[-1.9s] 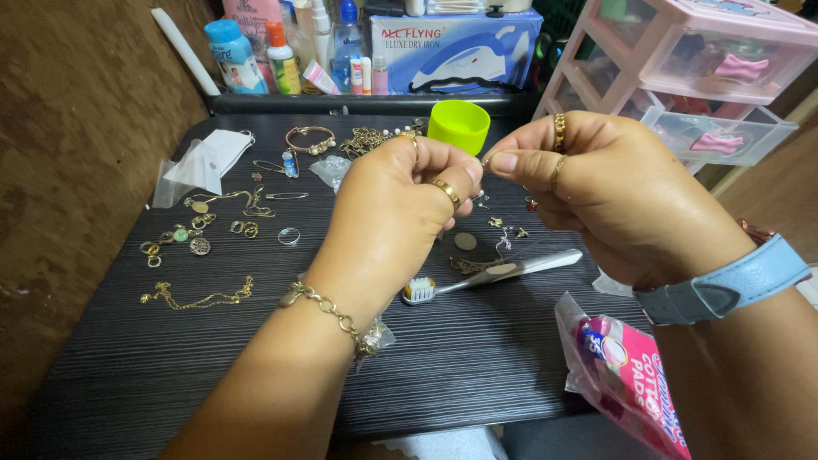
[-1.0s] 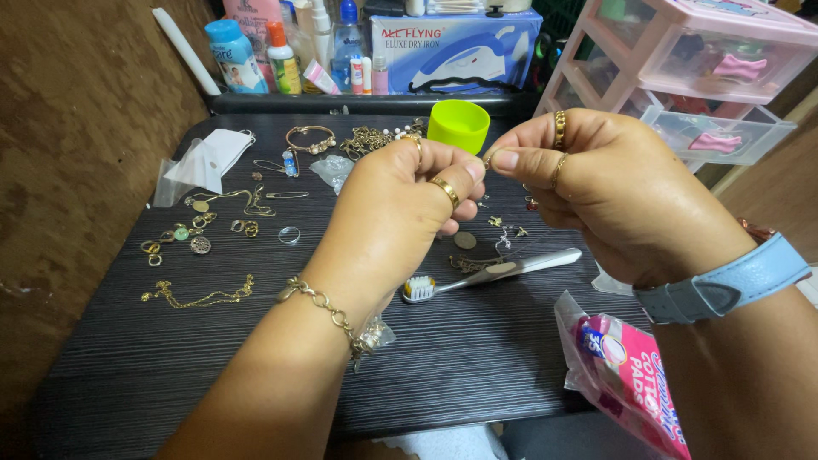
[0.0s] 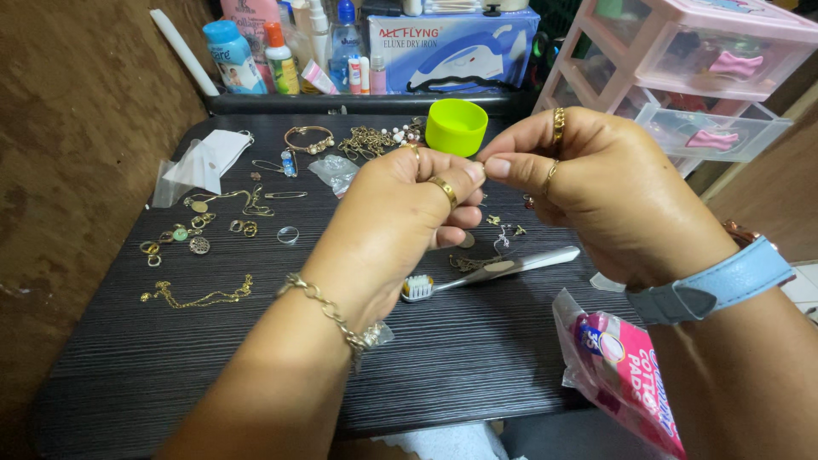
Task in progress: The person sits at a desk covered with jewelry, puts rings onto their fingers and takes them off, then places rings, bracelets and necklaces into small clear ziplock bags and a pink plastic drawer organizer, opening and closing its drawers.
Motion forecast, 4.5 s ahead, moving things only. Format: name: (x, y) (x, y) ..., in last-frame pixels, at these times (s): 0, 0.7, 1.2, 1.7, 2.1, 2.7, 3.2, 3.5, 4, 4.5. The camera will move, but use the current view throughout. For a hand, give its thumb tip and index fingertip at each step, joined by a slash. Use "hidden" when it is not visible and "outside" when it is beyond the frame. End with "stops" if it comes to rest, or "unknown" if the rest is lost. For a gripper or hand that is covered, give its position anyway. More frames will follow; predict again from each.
left hand: (474, 173)/(474, 186) (471, 172)/(481, 184) (469, 172)/(472, 185) (467, 180)/(475, 191) (465, 167)/(469, 178) (469, 189)/(475, 191) (475, 165)/(480, 179) (472, 165)/(465, 179) (474, 193)/(458, 187) (478, 191)/(461, 188)
right hand: (500, 158)/(496, 160) (490, 167)/(490, 171) (497, 162)/(490, 167) (493, 169)/(494, 175) (497, 164)/(492, 172) (495, 178)/(491, 175) (498, 164)/(501, 161) (493, 179)/(486, 167) (497, 173)/(491, 166) (501, 158)/(496, 168)

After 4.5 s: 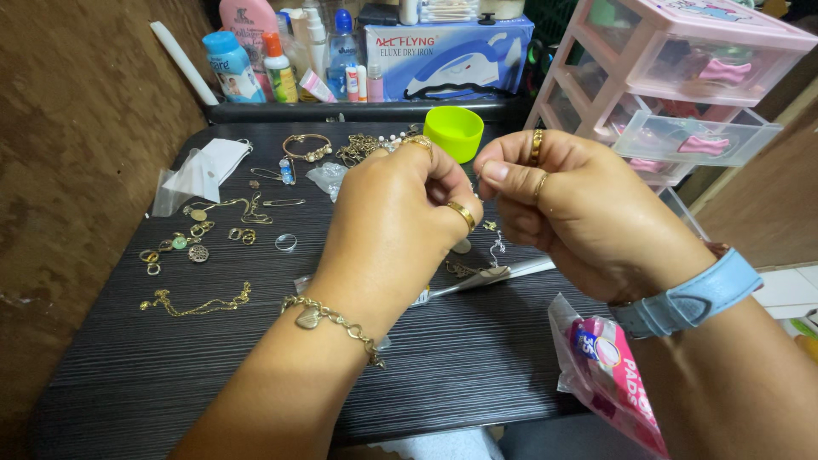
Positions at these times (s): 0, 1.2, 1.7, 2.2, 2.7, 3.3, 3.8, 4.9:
left hand: (470, 199)/(454, 196) (477, 186)/(455, 186) (476, 185)/(455, 183) (479, 198)/(461, 191) (492, 179)/(471, 177) (488, 177)/(465, 171) (483, 163)/(459, 154) (487, 165)/(460, 162)
right hand: (492, 166)/(487, 176) (491, 168)/(483, 174) (491, 167)/(489, 176) (494, 159)/(492, 170) (507, 146)/(511, 170) (504, 139)/(504, 164) (505, 132)/(500, 159) (507, 133)/(498, 144)

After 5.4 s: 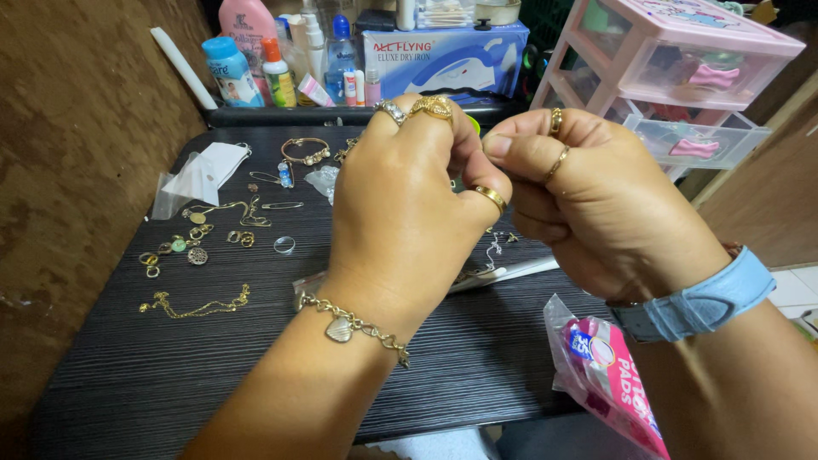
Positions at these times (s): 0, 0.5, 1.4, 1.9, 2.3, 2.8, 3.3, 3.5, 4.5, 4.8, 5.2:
thin silver chain necklace: (492, 247) (490, 257) (492, 258) (493, 254) (513, 198) (460, 182) (462, 179) (454, 148) (328, 172) (185, 324) (182, 348)
left hand: (490, 166)/(464, 152) (472, 172)/(448, 167) (487, 166)/(466, 162) (481, 166)/(459, 167) (488, 210)/(492, 221) (390, 129)/(395, 138) (425, 81)/(429, 92) (385, 43)/(388, 56) (250, 140)/(252, 153) (170, 261)/(171, 283) (178, 317)/(156, 328)
right hand: (504, 137)/(504, 145) (485, 169)/(489, 172) (503, 139)/(498, 145) (496, 138)/(499, 140) (575, 80)/(576, 87) (530, 207)/(534, 202) (453, 251)/(445, 249) (487, 213)/(488, 206) (429, 119)/(429, 123) (255, 203)/(249, 205) (252, 312)/(222, 319)

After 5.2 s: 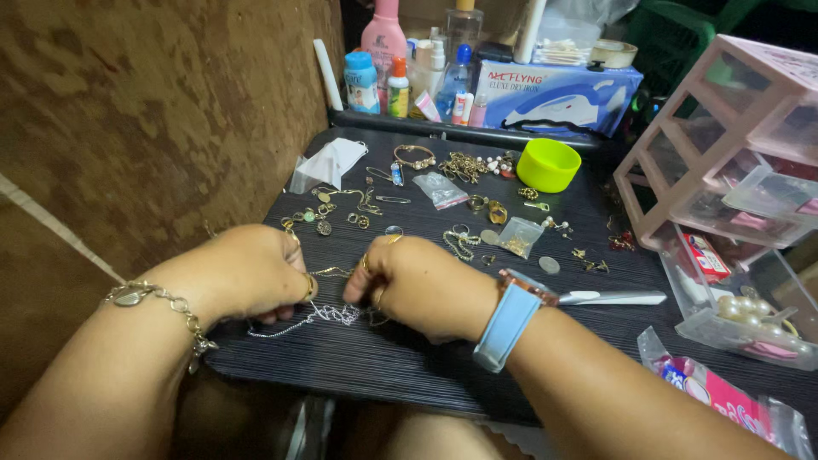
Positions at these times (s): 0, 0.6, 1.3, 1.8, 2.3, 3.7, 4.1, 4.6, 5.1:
thin silver chain necklace: (326, 314) (343, 311) (346, 316) (326, 320) stops
clear ziplock bag with rose-gold jewelry: (450, 312) (450, 312) (450, 312) (450, 312) (475, 284) (581, 210) (577, 225) (589, 256) (600, 254)
left hand: (316, 289)/(297, 295) (309, 280)/(311, 279) (317, 271)/(313, 277) (443, 295)/(421, 266) (468, 239)/(468, 218) (538, 220)/(537, 242) (566, 206)/(551, 216) (580, 223)/(565, 242) (596, 252)/(558, 232)
right hand: (376, 297)/(351, 298) (393, 274)/(373, 252) (450, 251)/(437, 243) (573, 240)/(566, 233) (529, 272)/(534, 248) (596, 229)/(597, 237) (598, 239)/(598, 253) (620, 238)/(607, 233) (629, 242)/(620, 249)

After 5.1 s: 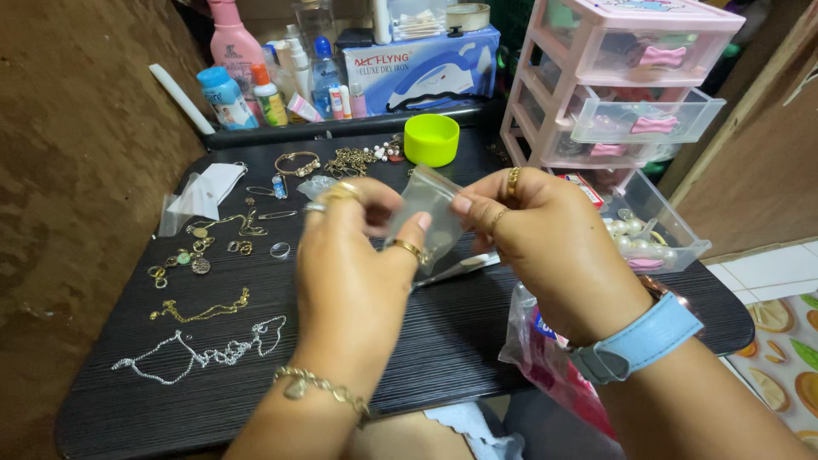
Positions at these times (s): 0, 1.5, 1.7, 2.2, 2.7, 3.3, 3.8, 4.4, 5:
clear ziplock bag with rose-gold jewelry: (426, 220) (422, 228) (395, 199) (270, 159) (254, 147) (300, 164) (371, 188) (389, 181) (430, 210)
rose-gold bangle with charms: (298, 164) (298, 164) (298, 164) (307, 149) (315, 135) (325, 136) (405, 175) (493, 152) (484, 147)
left hand: (424, 218)/(390, 206) (402, 229)/(392, 245) (406, 219)/(364, 203) (290, 150)/(269, 131) (275, 152)/(245, 119) (309, 183)/(288, 130) (388, 218)/(365, 149) (428, 207)/(363, 163) (447, 199)/(433, 193)
right hand: (460, 201)/(461, 208) (451, 201)/(449, 210) (429, 170)/(424, 184) (323, 129)/(326, 146) (331, 140)/(329, 141) (345, 99)/(338, 121) (430, 132)/(422, 144) (511, 163)/(496, 153) (470, 172)/(472, 178)

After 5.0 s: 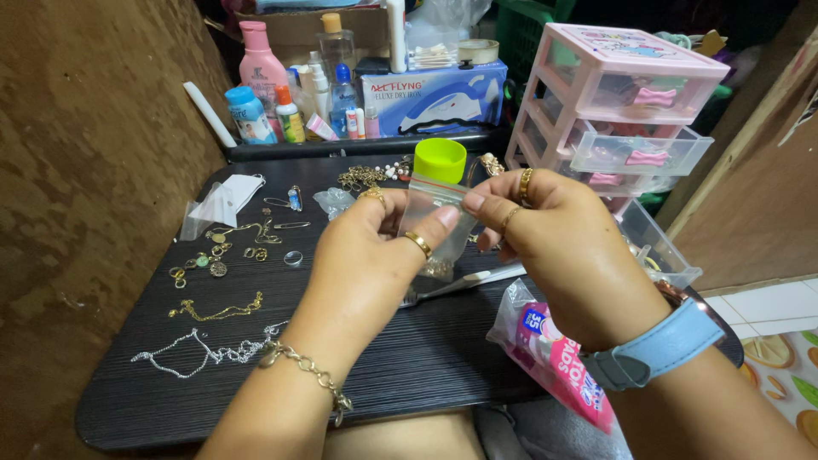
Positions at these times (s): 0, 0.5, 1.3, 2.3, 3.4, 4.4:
clear ziplock bag with rose-gold jewelry: (435, 227) (433, 224) (467, 183) (463, 163) (428, 131) (423, 144)
rose-gold bangle with charms: (486, 172) (476, 163) (509, 136) (501, 175) (490, 188) (453, 151)
left hand: (450, 217)/(438, 212) (440, 189)/(444, 189) (477, 155)/(470, 164) (471, 146)/(476, 158) (435, 120)/(429, 119) (417, 135)/(415, 141)
right hand: (472, 195)/(474, 200) (463, 196)/(464, 196) (502, 165)/(505, 163) (491, 196)/(494, 202) (493, 194)/(488, 166) (461, 144)/(463, 136)

